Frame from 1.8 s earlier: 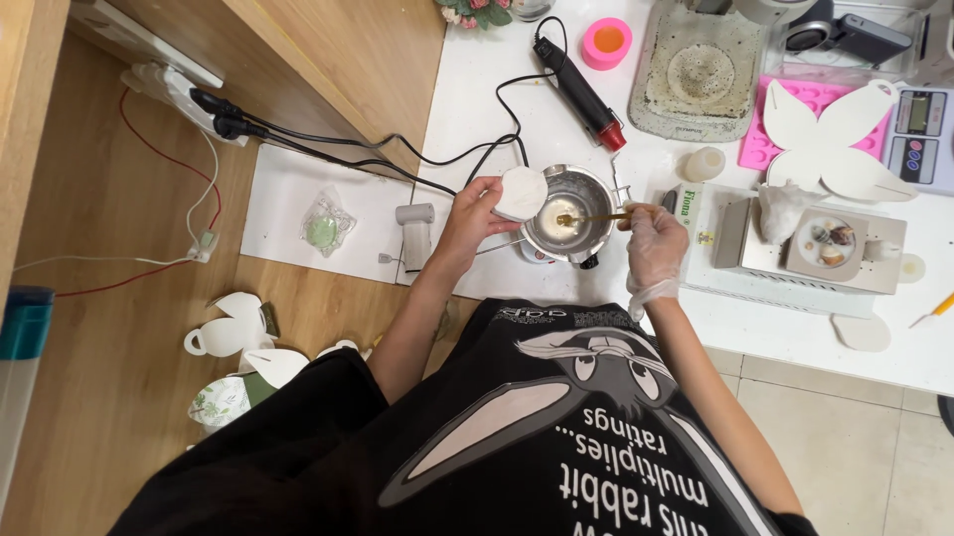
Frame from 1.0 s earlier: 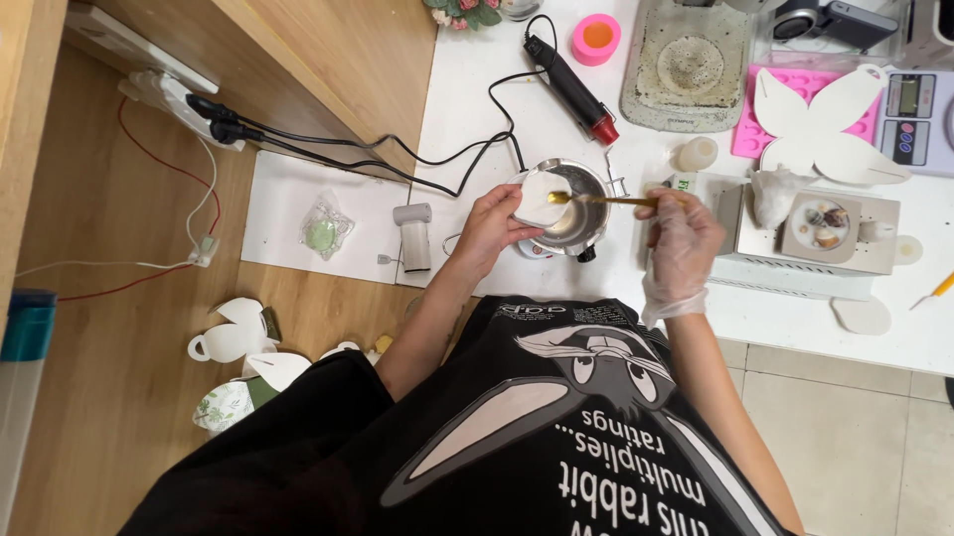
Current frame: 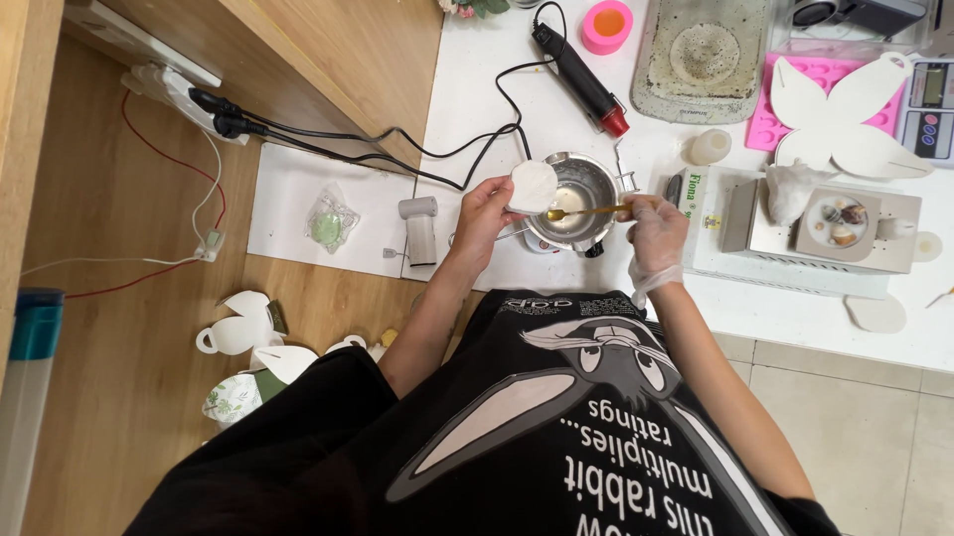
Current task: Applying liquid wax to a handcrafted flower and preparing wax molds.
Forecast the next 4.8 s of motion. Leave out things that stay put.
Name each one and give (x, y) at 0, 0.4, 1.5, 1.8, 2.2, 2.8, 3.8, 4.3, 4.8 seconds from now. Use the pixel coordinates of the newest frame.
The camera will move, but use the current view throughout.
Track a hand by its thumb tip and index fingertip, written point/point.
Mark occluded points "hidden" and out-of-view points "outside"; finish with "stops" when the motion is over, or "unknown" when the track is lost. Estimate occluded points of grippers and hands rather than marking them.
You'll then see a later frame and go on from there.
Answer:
round white wax piece: (531, 188) (549, 183) (545, 183) (552, 184) (551, 180) (554, 179) (551, 188) (549, 188) (555, 181)
long gold spoon: (593, 210) (608, 189) (600, 210) (619, 195) (618, 195) (617, 198) (617, 196) (607, 202) (615, 191)
left hand: (508, 183)/(520, 180) (525, 182)/(536, 177) (529, 184)/(533, 178) (533, 184)/(538, 179) stops
right hand: (638, 197)/(626, 198) (674, 187)/(657, 183) (645, 199)/(633, 201) (685, 191)/(669, 189) (675, 192)/(660, 192) (655, 192)/(643, 189) (674, 190)/(661, 190) (645, 196)/(634, 194) (674, 187)/(663, 185)

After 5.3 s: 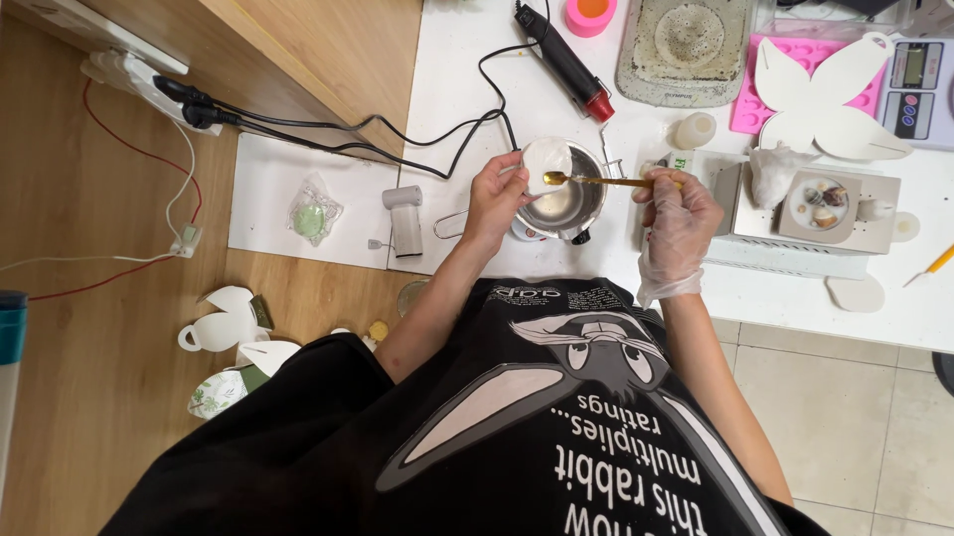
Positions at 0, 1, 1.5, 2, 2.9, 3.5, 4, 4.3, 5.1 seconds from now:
long gold spoon: (602, 180) (607, 184) (619, 183) (609, 174) (603, 183) (611, 176) (613, 174) (610, 177) (586, 204)
left hand: (526, 170)/(528, 157) (521, 171)/(510, 148) (520, 173)/(507, 149) (525, 175)/(516, 151) (522, 174)/(517, 139) (525, 173)/(517, 144) (539, 168)/(528, 141) (536, 168)/(527, 142) (529, 165)/(524, 135)
right hand: (659, 177)/(646, 176) (657, 176)/(647, 174) (680, 180)/(667, 182) (668, 174)/(657, 172) (640, 178)/(630, 174) (678, 171)/(664, 173) (668, 173)/(656, 174) (668, 172)/(655, 172) (632, 194)/(620, 194)

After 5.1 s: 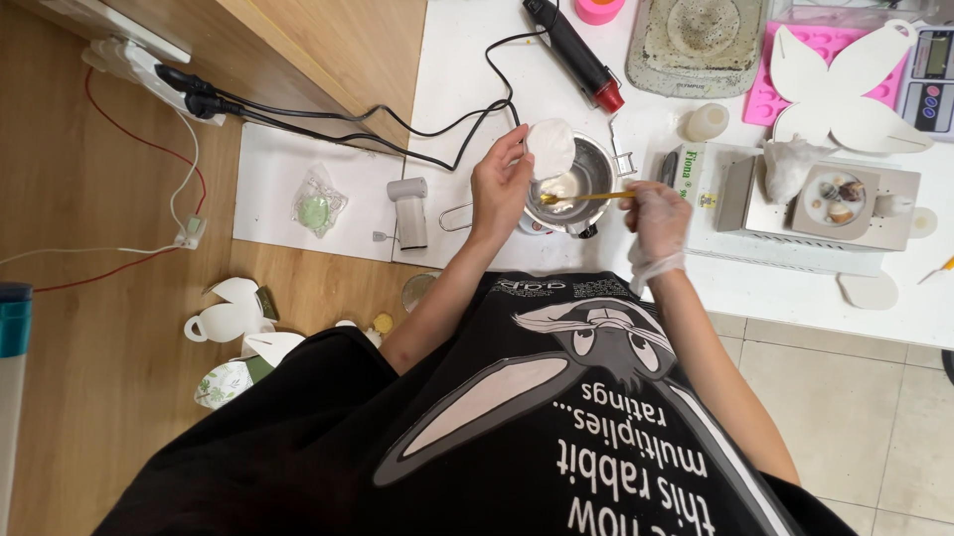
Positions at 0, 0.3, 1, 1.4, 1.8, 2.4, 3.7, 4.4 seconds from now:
round white wax piece: (550, 149) (554, 158) (547, 162) (544, 165) (549, 170) (545, 172) (550, 167) (541, 166)
long gold spoon: (590, 197) (634, 167) (621, 173) (594, 188) (621, 162) (600, 184) (638, 159) (632, 168)
left hand: (531, 157)/(527, 126) (533, 157)/(534, 133) (534, 164)/(533, 140) (529, 164)/(530, 141) (530, 162)/(532, 148) (522, 174)/(528, 147) (526, 167)/(535, 144) (516, 167)/(523, 147)
right hand: (637, 186)/(625, 187) (706, 167)/(692, 169) (666, 168)/(653, 167) (635, 177)/(625, 178) (673, 161)/(662, 161) (636, 171)/(624, 173) (692, 158)/(679, 158) (699, 163)/(686, 164)

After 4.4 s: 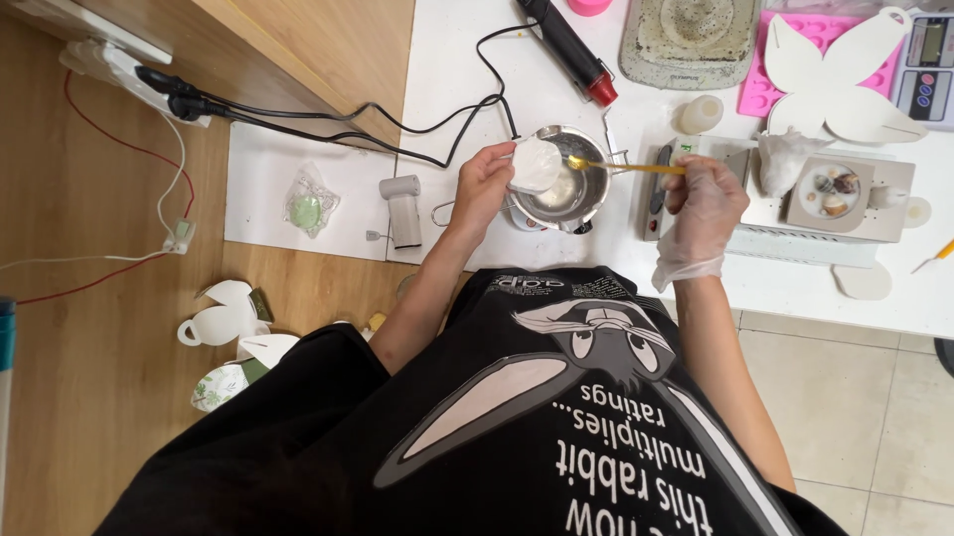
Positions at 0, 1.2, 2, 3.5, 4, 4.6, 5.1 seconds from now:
round white wax piece: (535, 165) (541, 170) (554, 176) (544, 165) (561, 166) (556, 171) (539, 168)
long gold spoon: (626, 167) (614, 178) (615, 162) (617, 179) (617, 156) (642, 153) (590, 193)
left hand: (511, 167)/(517, 147) (518, 168)/(526, 144) (527, 169)/(538, 154) (516, 167)/(527, 144) (529, 167)/(543, 152) (530, 173)/(539, 151) (510, 166)/(519, 149)
right hand: (693, 162)/(679, 163) (660, 165)/(646, 166) (675, 158)/(663, 159) (660, 171)/(652, 171) (677, 160)/(666, 159) (697, 159)/(687, 156) (633, 182)/(622, 182)

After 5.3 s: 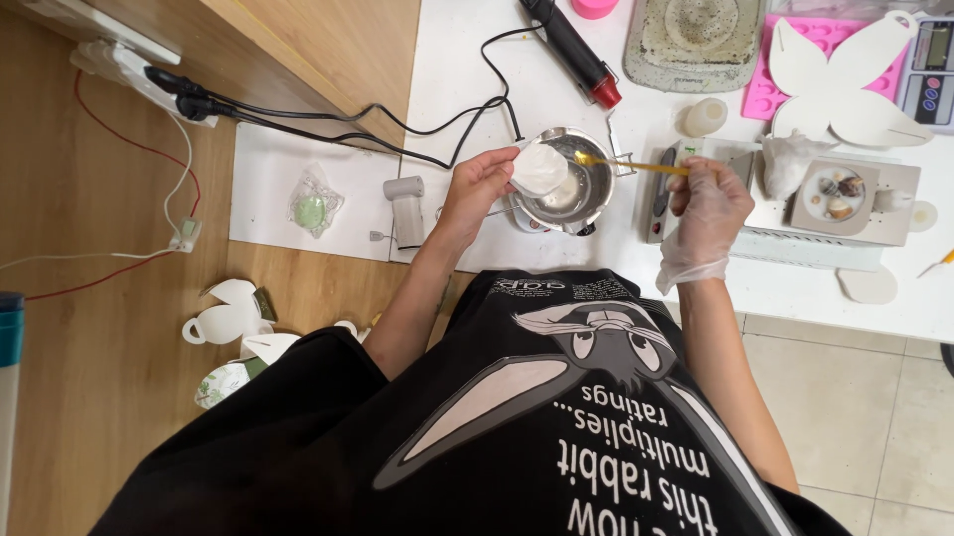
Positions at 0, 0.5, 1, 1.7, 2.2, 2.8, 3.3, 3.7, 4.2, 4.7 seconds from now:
round white wax piece: (538, 170) (555, 174) (530, 178) (545, 176) (560, 175) (533, 170) (539, 159) (564, 148) (557, 152) (538, 160)
long gold spoon: (632, 165) (615, 155) (608, 173) (621, 162) (613, 158) (608, 179) (636, 168) (606, 163) (619, 167) (615, 181)
left hand: (510, 165)/(520, 153) (521, 162)/(537, 151) (506, 171)/(508, 155) (516, 164)/(523, 153) (528, 160)/(533, 147) (506, 164)/(509, 146) (514, 164)/(510, 143) (534, 159)/(531, 134) (535, 165)/(525, 134) (521, 179)/(511, 146)
right hand: (697, 162)/(684, 164) (676, 153)/(665, 155) (657, 160)/(646, 163) (694, 161)/(683, 159) (673, 161)/(662, 160) (646, 168)/(636, 167) (696, 168)/(684, 168) (665, 179)/(652, 174) (675, 181)/(664, 176) (655, 178)/(645, 177)

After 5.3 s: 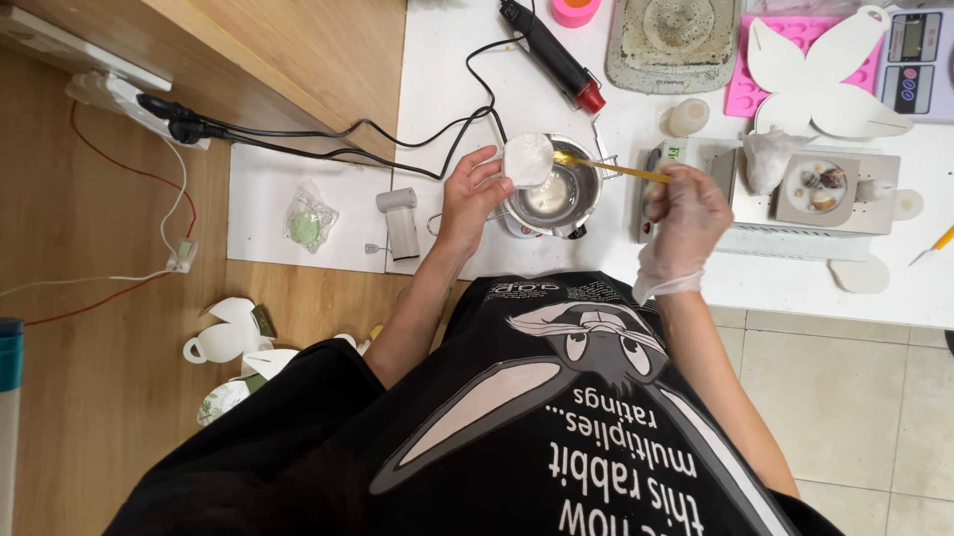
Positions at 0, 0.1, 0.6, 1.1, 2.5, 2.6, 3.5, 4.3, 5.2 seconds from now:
round white wax piece: (528, 159) (535, 159) (535, 160) (523, 170) (528, 153) (524, 150) (528, 151) (532, 172) (532, 178)
long gold spoon: (611, 168) (589, 173) (617, 166) (581, 197) (583, 190) (603, 177) (624, 167) (606, 167) (599, 183)
right hand: (680, 169)/(667, 169) (653, 176)/(641, 175) (668, 174)/(659, 170) (625, 187)/(616, 188) (626, 181)/(617, 181) (648, 177)/(640, 175) (673, 169)/(663, 167) (673, 169)/(662, 167) (635, 176)/(625, 175)

